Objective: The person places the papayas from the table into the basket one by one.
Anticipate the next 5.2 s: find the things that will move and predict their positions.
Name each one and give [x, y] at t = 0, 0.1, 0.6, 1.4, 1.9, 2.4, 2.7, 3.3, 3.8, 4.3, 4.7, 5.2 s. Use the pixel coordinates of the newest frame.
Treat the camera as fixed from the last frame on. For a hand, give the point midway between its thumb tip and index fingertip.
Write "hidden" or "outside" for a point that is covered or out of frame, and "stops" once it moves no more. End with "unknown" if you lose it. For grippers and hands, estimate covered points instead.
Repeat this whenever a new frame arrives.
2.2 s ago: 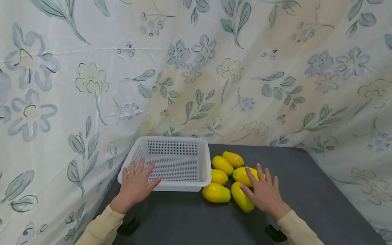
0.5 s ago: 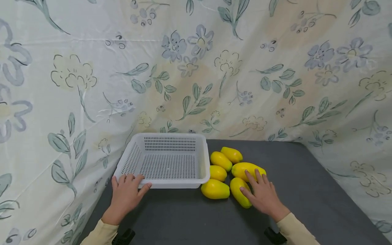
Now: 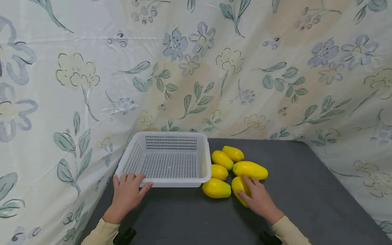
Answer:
yellow papaya with green tip: [242, 191] [242, 191] [242, 190] [248, 175] [235, 157] [204, 153] [194, 157] [144, 171] stops
right hand: [241, 183] [241, 184] [242, 183] [250, 167] [237, 149] [205, 144] [193, 149] [195, 151] [216, 145] [258, 147] [274, 154] [275, 154]

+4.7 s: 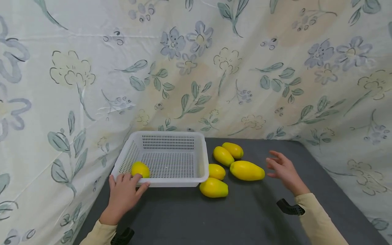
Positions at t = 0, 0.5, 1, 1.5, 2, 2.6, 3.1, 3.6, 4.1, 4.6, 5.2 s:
large long yellow papaya: [247, 171] [247, 171] [247, 171] [247, 171] [245, 175] [243, 176] [245, 175] [244, 160] [243, 158] [242, 158] [213, 149]
right hand: [271, 154] [271, 154] [259, 148] [249, 155] [244, 165] [243, 166] [246, 164] [250, 150] [249, 146] [247, 147] [218, 138]

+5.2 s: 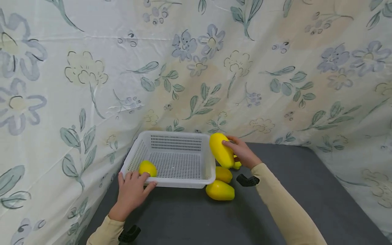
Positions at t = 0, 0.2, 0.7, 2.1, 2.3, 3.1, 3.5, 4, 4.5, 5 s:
large long yellow papaya: [222, 150] [207, 152] [200, 153] [182, 162] stops
right hand: [226, 140] [212, 141] [205, 142] [211, 145] [225, 145] [269, 161] [272, 163] [271, 164] [257, 160] [230, 156]

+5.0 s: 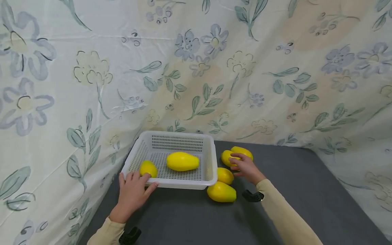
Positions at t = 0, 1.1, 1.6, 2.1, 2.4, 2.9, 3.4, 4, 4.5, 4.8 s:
small yellow papaya: [224, 176] [219, 181] [220, 178] [235, 160] [245, 154] [249, 156] [249, 157] [243, 157] [214, 156] [207, 159]
right hand: [232, 157] [217, 172] [220, 170] [238, 154] [249, 147] [253, 148] [253, 149] [247, 149] [217, 148] [209, 151]

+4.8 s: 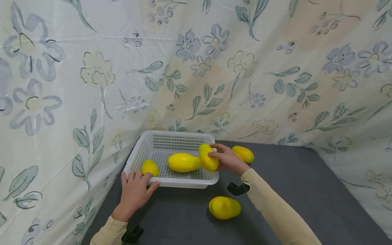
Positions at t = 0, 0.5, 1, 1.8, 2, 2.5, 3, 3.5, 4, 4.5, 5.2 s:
small yellow papaya: [208, 158] [204, 162] [200, 166] stops
plump yellow papaya with green tip: [225, 208] [225, 208] [225, 208] [225, 208] [225, 208] [225, 208] [225, 208] [225, 208] [231, 208] [229, 209] [236, 181]
right hand: [210, 150] [210, 151] [212, 151] [225, 150] [234, 150] [243, 152] [237, 163] [226, 187] [222, 204] [221, 203] [233, 172]

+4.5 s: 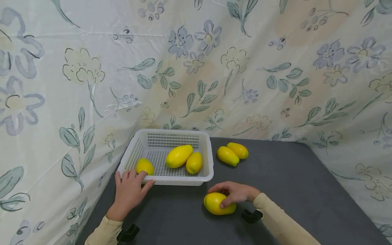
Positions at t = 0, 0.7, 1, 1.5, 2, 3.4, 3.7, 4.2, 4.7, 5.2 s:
plump yellow papaya with green tip: [219, 203] [229, 176] [232, 163] [236, 159] [238, 157] [200, 154] [200, 154] [175, 167] stops
right hand: [216, 199] [227, 168] [235, 155] [241, 150] [242, 148] [205, 145] [205, 145] [210, 147] [211, 146] [226, 146]

